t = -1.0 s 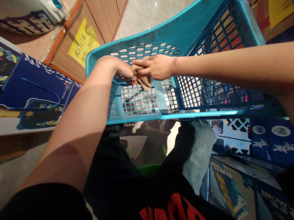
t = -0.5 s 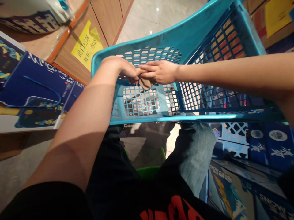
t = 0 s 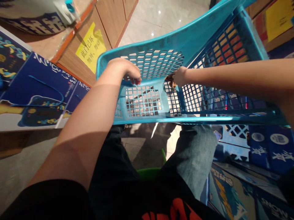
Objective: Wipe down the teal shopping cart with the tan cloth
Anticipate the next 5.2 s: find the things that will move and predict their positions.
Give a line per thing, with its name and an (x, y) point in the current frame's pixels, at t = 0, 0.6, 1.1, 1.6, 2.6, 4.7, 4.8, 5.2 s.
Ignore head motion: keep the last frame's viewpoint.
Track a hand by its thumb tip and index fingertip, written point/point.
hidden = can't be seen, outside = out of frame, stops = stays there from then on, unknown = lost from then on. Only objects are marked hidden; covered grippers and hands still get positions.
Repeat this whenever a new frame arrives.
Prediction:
teal shopping cart: (180, 82) (180, 82) (179, 86) (178, 82) (176, 79) stops
tan cloth: (171, 81) (157, 83) (141, 85) (173, 75) (171, 74) hidden hidden (151, 81)
left hand: (140, 81)/(139, 87) (140, 81)/(139, 86) (141, 65)/(142, 68) (130, 54)/(131, 37) (132, 42)/(130, 41) (127, 51)/(129, 48) (127, 51)/(130, 48) (123, 52)/(128, 49)

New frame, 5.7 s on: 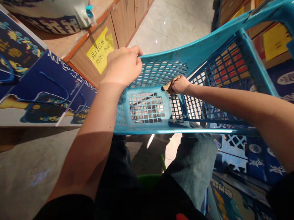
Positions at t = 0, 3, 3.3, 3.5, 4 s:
teal shopping cart: (181, 89) (190, 126) (186, 124) (185, 127) (186, 125)
tan cloth: (171, 86) hidden (182, 105) (166, 114) (160, 109)
left hand: (139, 60)/(143, 59) (153, 169)/(152, 168) (156, 168)/(152, 166) (158, 167)/(154, 166) (159, 173)/(158, 175)

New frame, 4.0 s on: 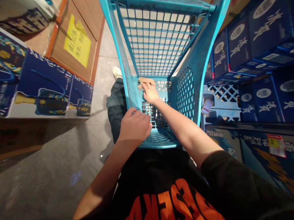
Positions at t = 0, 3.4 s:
teal shopping cart: (158, 76) (150, 82)
tan cloth: (146, 82) (167, 82)
left hand: (147, 119)/(148, 123) (141, 72)/(143, 71)
right hand: (144, 94)/(140, 85) (162, 89)/(159, 84)

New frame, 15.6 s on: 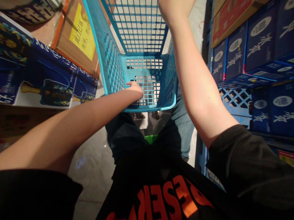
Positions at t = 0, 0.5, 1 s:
tan cloth: hidden (135, 105) (140, 82)
left hand: (143, 99)/(145, 96) (138, 109)/(142, 108) (142, 79)/(144, 75)
right hand: outside outside (167, 2)/outside

